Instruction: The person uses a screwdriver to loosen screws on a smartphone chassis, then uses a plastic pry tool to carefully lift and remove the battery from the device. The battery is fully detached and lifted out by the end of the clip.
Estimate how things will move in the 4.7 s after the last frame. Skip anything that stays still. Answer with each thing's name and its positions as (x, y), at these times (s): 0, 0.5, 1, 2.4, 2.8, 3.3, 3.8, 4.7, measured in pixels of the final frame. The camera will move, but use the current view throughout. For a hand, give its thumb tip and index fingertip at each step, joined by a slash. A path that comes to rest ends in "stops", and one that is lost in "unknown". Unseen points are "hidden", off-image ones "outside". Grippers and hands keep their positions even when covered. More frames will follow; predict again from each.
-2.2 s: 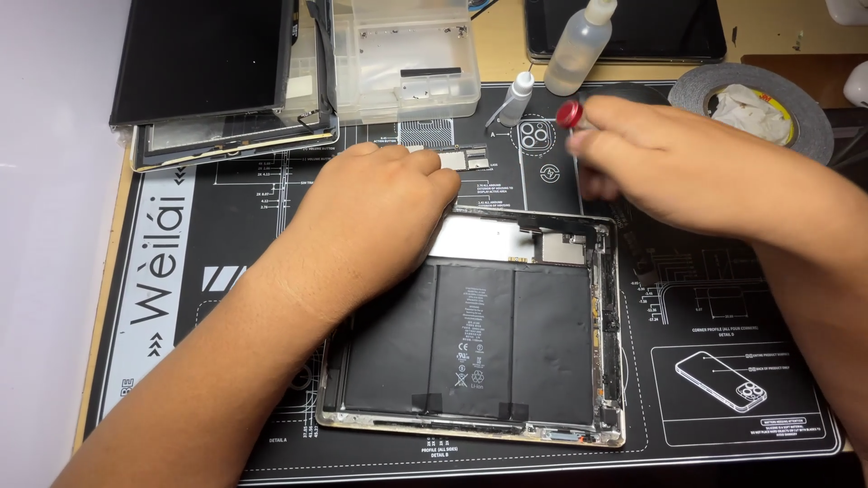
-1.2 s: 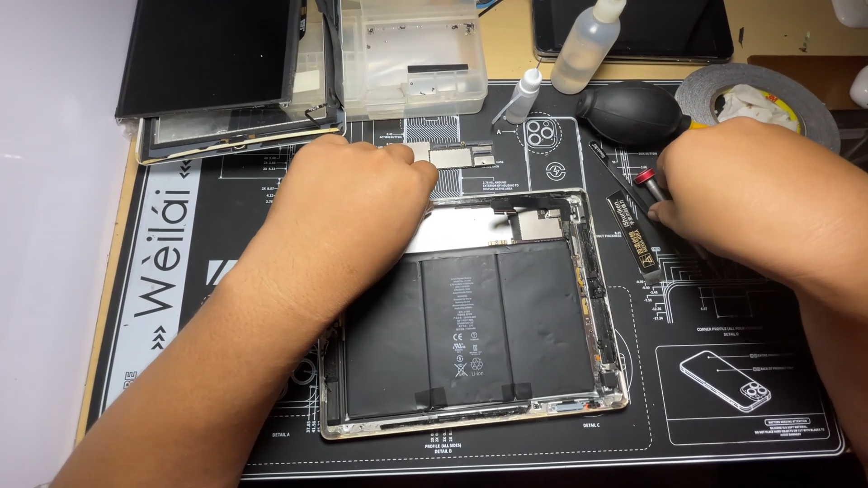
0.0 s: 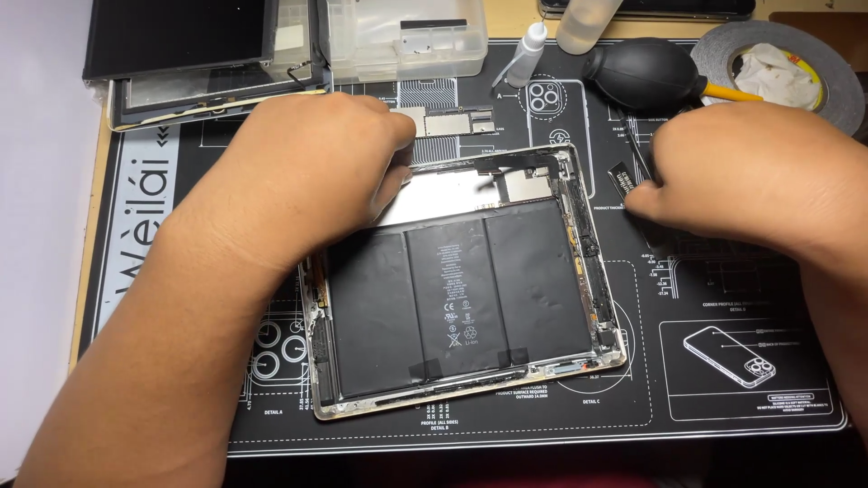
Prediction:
open tablet chassis with black battery: (457, 281) (457, 282) (457, 281) (441, 274) stops
thin dark flat pry tool: (646, 168) (676, 174) (634, 244) (616, 371) (541, 365) (544, 376) stops
left hand: (399, 169)/(376, 161) (410, 173)/(385, 161) (409, 174)/(384, 158) (375, 172)/(364, 159) (343, 159)/(362, 166) (322, 158)/(361, 164) (324, 162)/(362, 169) (523, 360)/(537, 213)
right hand: (639, 193)/(704, 209) (682, 198)/(733, 204) (589, 234)/(606, 229) (570, 381)/(556, 362) (556, 462)/(564, 410) (547, 456)/(546, 402) (552, 464)/(540, 404) (536, 433)/(532, 399)

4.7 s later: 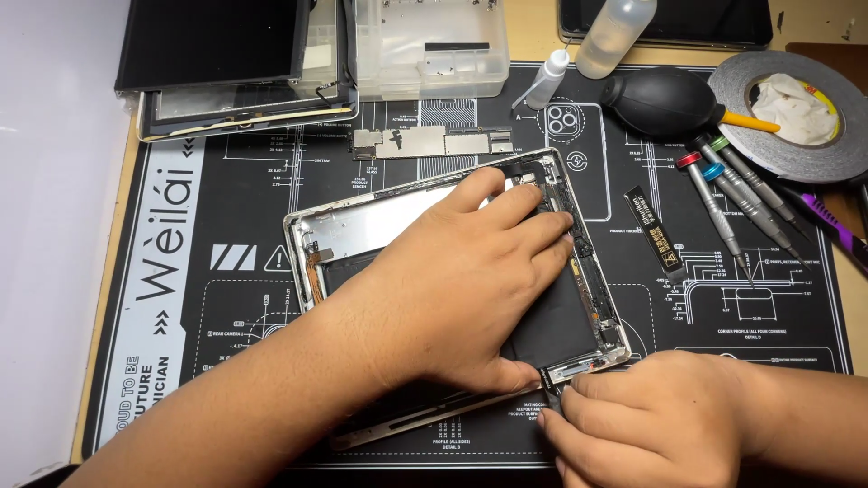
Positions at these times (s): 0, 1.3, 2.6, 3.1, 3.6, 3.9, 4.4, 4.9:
thin dark flat pry tool: (555, 401) (559, 405) (570, 403) (569, 407) (571, 406) (568, 401) (568, 403) (573, 408)
right hand: (552, 461)/(547, 426) (566, 472)/(554, 433) (589, 487)/(566, 438) (612, 481)/(564, 443) (574, 464)/(576, 445) (559, 467)/(568, 435) (553, 460)/(570, 438) (619, 486)/(575, 472)

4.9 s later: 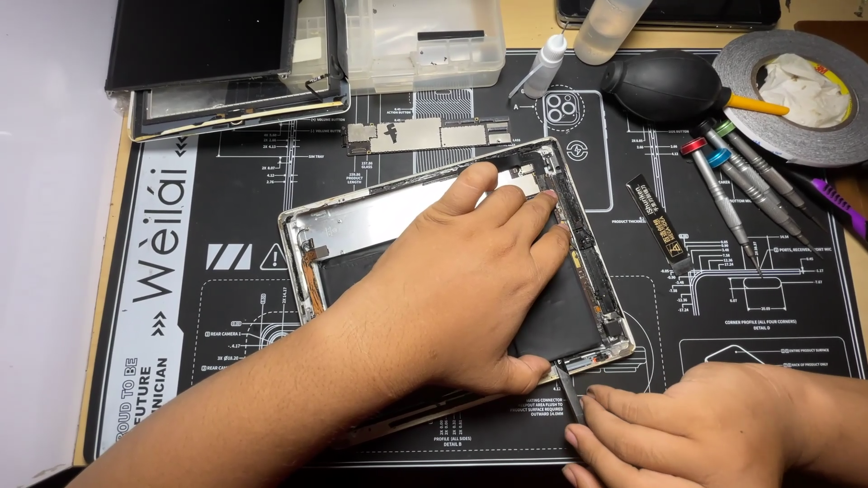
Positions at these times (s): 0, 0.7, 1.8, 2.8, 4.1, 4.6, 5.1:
open tablet chassis with black battery: (456, 287) (455, 288) (457, 288) (444, 280) (434, 295) stops
thin dark flat pry tool: (575, 404) (574, 402) (573, 389) (582, 366) (607, 337) stops
long silver logic board: (429, 134) (429, 134) (429, 134) (426, 133) (409, 136) (412, 136) (406, 142)
left hand: (544, 374)/(552, 230) (544, 376)/(545, 237) (545, 375)/(559, 237) (367, 191)/(382, 178) (321, 202)/(346, 189) (335, 200)/(367, 187) (320, 195)/(350, 185)
right hand: (622, 483)/(577, 469) (602, 467)/(572, 442) (594, 465)/(577, 447) (636, 453)/(584, 412) (641, 369)/(613, 356) (651, 357)/(611, 354) (652, 358)/(612, 355)

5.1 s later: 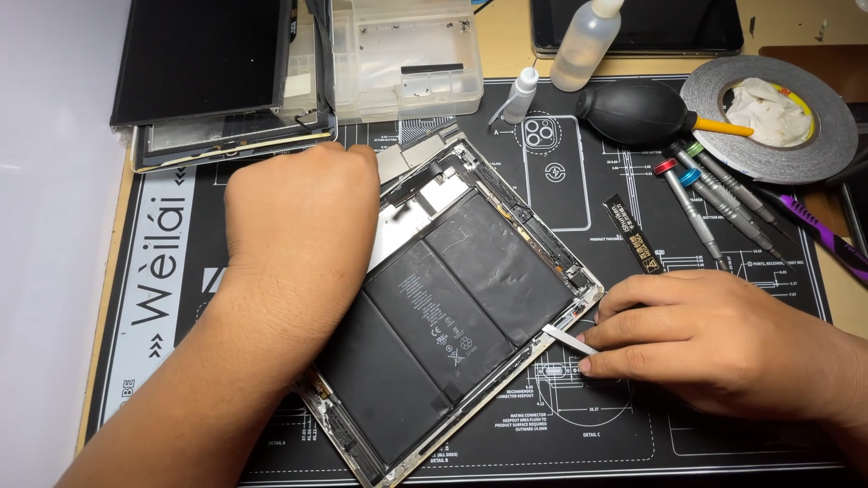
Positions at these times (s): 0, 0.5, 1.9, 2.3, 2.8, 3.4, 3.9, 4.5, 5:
thin dark flat pry tool: (583, 348) (584, 347) (584, 347) (607, 361) (631, 361) (574, 346) (574, 347) (582, 360) (571, 357)
long silver logic board: (393, 164) (351, 177) (371, 159) stops
left hand: (311, 215)/(340, 206) (278, 249)/(305, 222) (320, 242)/(357, 234) (318, 245)/(356, 243) (322, 246)/(356, 240) (323, 244)/(359, 242) (320, 250)/(359, 247) (323, 241)/(359, 241) (323, 240)/(360, 240)
right hand: (624, 366)/(589, 364) (634, 363)/(588, 366) (617, 374)/(601, 384) (586, 379)/(549, 344) (598, 361)/(560, 335) (564, 361)/(612, 368) (551, 361)/(607, 364) (592, 382)/(656, 397) (579, 373)/(632, 388)

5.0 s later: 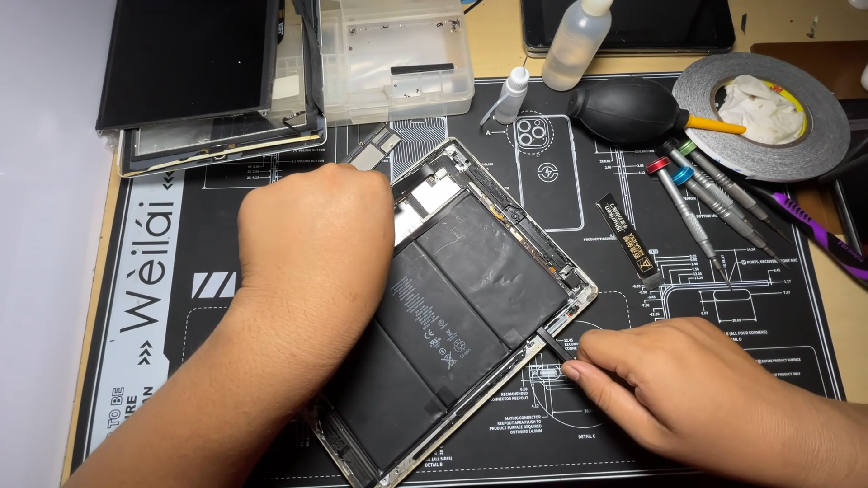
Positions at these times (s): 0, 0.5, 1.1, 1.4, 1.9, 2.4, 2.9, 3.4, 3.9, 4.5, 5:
thin dark flat pry tool: (566, 358) (558, 350) (561, 340) stops
left hand: (313, 243)/(351, 243) (313, 246)/(351, 242) (312, 248)/(351, 243) (311, 247)/(351, 240) (309, 243)/(351, 242) (307, 243)/(352, 241) (414, 226)/(367, 190) (512, 404)/(436, 170) (509, 401)/(435, 182) (511, 402)/(449, 197) (512, 401)/(448, 198)
right hand: (574, 374)/(627, 388) (562, 365)/(614, 383) (549, 350)/(602, 369) (549, 360)/(603, 375) (555, 358)/(601, 377) (550, 349)/(607, 374) stops

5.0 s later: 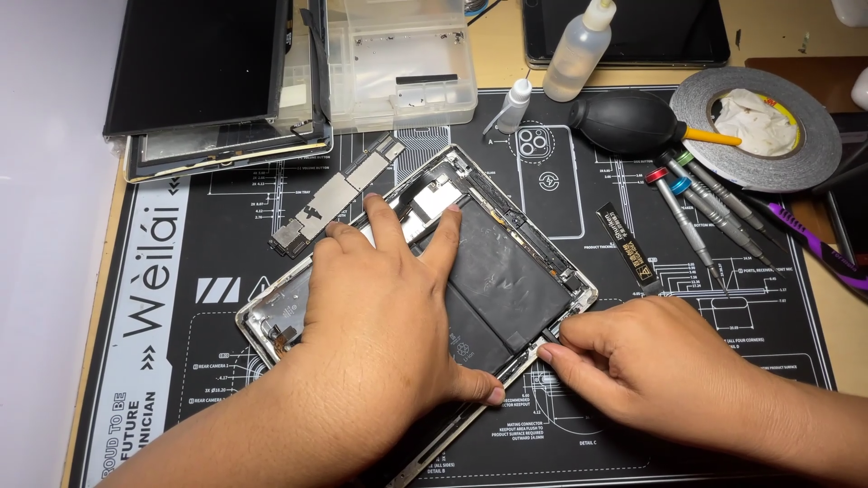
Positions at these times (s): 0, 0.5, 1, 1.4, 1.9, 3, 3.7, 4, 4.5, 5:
thin dark flat pry tool: (556, 342) (557, 344) (557, 342) (558, 344) (555, 344) (636, 340) (594, 421) (566, 476) (513, 440) (503, 452)
left hand: (513, 406)/(450, 205) (512, 406)/(450, 203) (512, 409)/(444, 189) (505, 394)/(449, 194) (537, 376)/(548, 282) (535, 383)/(546, 270) (562, 368)/(538, 268) (550, 363)/(542, 261) (551, 356)/(544, 255) (549, 355)/(544, 256)
right hand: (546, 354)/(611, 376) (545, 355)/(613, 373) (547, 357)/(615, 374) (548, 358)/(609, 375) (553, 362)/(596, 379) (655, 363)/(669, 364) unknown

